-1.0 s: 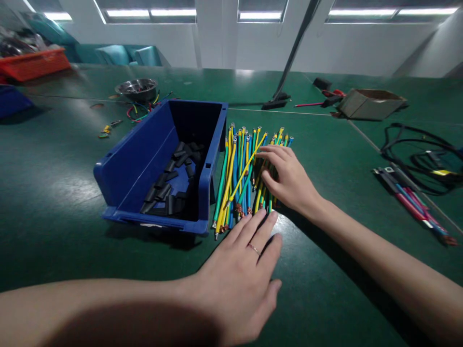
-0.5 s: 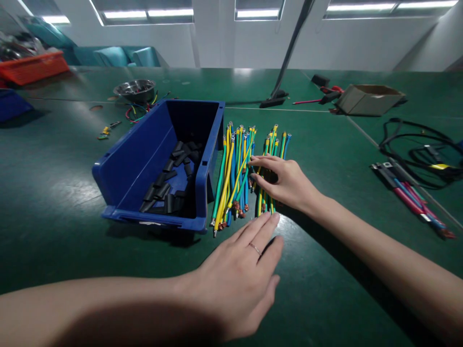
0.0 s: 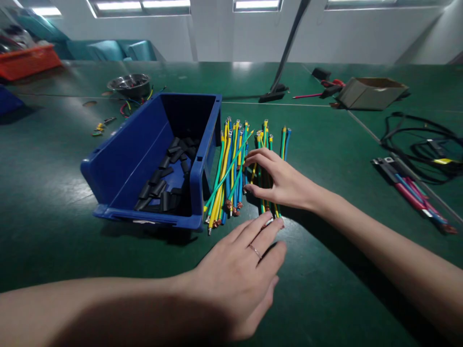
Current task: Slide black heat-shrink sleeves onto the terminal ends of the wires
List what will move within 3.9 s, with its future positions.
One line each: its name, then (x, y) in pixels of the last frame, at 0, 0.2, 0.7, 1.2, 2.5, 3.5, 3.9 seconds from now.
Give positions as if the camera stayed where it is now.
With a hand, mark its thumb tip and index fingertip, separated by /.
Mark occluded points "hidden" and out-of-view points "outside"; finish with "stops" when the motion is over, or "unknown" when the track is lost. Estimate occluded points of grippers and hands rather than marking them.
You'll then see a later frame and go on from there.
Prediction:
right hand: (247, 187)/(243, 169) (247, 191)/(244, 169) (248, 186)/(243, 171) (248, 187)/(239, 166) (258, 160)/(258, 156) (304, 127)/(272, 138) (272, 152)/(274, 142)

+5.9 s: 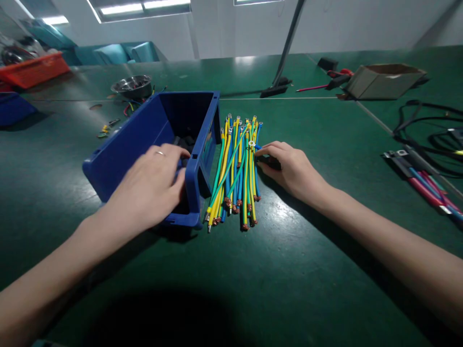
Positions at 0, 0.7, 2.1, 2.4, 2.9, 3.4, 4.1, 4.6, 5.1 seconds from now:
blue wire with ring terminal: (263, 150) (257, 152) (293, 200) (286, 213) (289, 227) (288, 246) (288, 246) (285, 245) (280, 247)
black heat-shrink sleeve: hidden hidden (245, 266) (246, 254) (248, 241) (250, 246) (249, 246) (248, 245) (253, 249)
right hand: (261, 165)/(254, 161) (267, 163)/(250, 162) (298, 209)/(289, 202) (294, 219)/(283, 213) (298, 234)/(293, 229) (294, 254)/(287, 247) (297, 256)/(289, 249) (299, 253)/(288, 244) (286, 250)/(294, 257)

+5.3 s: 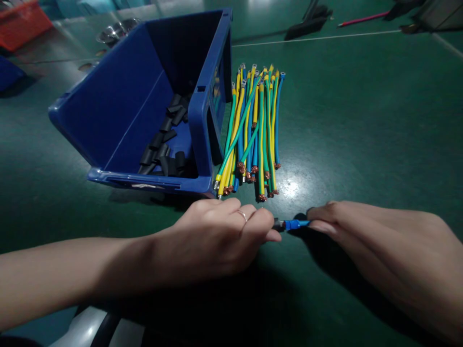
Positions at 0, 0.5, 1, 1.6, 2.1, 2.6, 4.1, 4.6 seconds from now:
blue wire with ring terminal: (306, 223) (301, 226) (306, 223) (306, 223) (315, 225) (318, 234) (329, 217) (318, 210)
black heat-shrink sleeve: (274, 225) (273, 227) (273, 226) (273, 227) (273, 229) (280, 230) (286, 216) (285, 215)
left hand: (276, 235)/(261, 229) (281, 234)/(256, 236) (280, 237)/(258, 228) (281, 239)/(260, 223) (290, 255)/(278, 203) (285, 248)/(275, 222) (273, 226)/(272, 211) (269, 225)/(274, 218)
right hand: (318, 227)/(325, 237) (318, 232)/(315, 236) (321, 227)/(321, 229) (319, 234)/(321, 237) (329, 233)/(331, 239) (320, 239)/(336, 249) (342, 218)/(363, 239) (337, 218)/(340, 229)

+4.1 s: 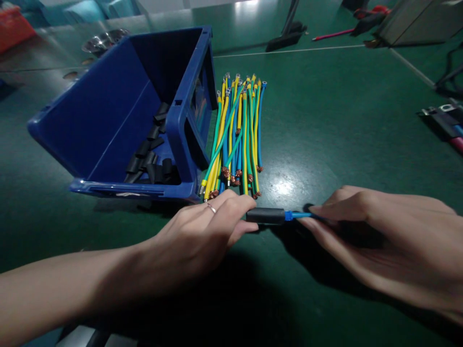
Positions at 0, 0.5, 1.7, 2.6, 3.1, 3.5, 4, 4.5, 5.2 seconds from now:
blue wire with ring terminal: (304, 215) (296, 209) (293, 225) (292, 228) (293, 225) (296, 224) (296, 224) (293, 221) (290, 220)
black heat-shrink sleeve: (265, 216) (265, 215) (270, 226) (273, 228) (276, 227) (276, 227) (277, 227) (274, 220) (272, 221)
left hand: (252, 226)/(253, 212) (251, 225)/(255, 219) (255, 231)/(252, 229) (261, 243)/(247, 237) (262, 250)/(250, 235) (259, 250)/(250, 238) (262, 250)/(250, 235) (251, 223)/(252, 224) (246, 219)/(245, 245)
right hand: (314, 215)/(332, 233) (310, 215)/(315, 226) (306, 228)/(300, 238) (300, 233)/(282, 219) (298, 229)/(280, 214) (300, 230)/(282, 212) (303, 229)/(280, 212) (301, 236)/(284, 213) (299, 229)/(282, 213)

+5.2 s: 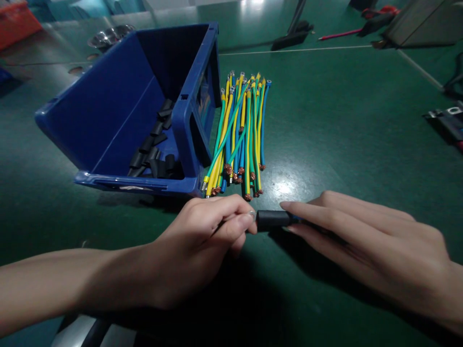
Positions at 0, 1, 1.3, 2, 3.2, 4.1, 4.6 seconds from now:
blue wire with ring terminal: (292, 218) (295, 220) (293, 218) (293, 219) (295, 229) (296, 215) (298, 218)
left hand: (248, 216)/(246, 242) (253, 215)/(243, 245) (254, 213)/(246, 244) (253, 215)/(240, 249) (254, 222)/(244, 252) (256, 215)/(252, 232) (255, 217)/(253, 232)
right hand: (301, 227)/(284, 211) (299, 228)/(283, 211) (301, 225)/(284, 209) (299, 228)/(286, 215) (305, 242)/(293, 238) (306, 222)/(292, 220) (308, 225)/(294, 223)

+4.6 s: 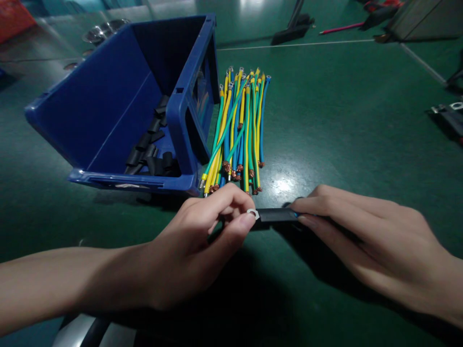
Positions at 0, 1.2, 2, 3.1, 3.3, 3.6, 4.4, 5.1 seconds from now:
left hand: (254, 215)/(251, 230) (251, 214)/(254, 226) (249, 210)/(247, 230) (253, 219)/(256, 227) (254, 217)/(254, 224) (257, 219)/(255, 228) (257, 225)/(252, 242) (248, 213)/(240, 237)
right hand: (307, 222)/(293, 221) (306, 221)/(294, 218) (306, 217)/(291, 211) (301, 219)/(287, 197) (306, 217)/(286, 200) (305, 212)/(284, 203) (300, 217)/(280, 205) (310, 211)/(310, 225)

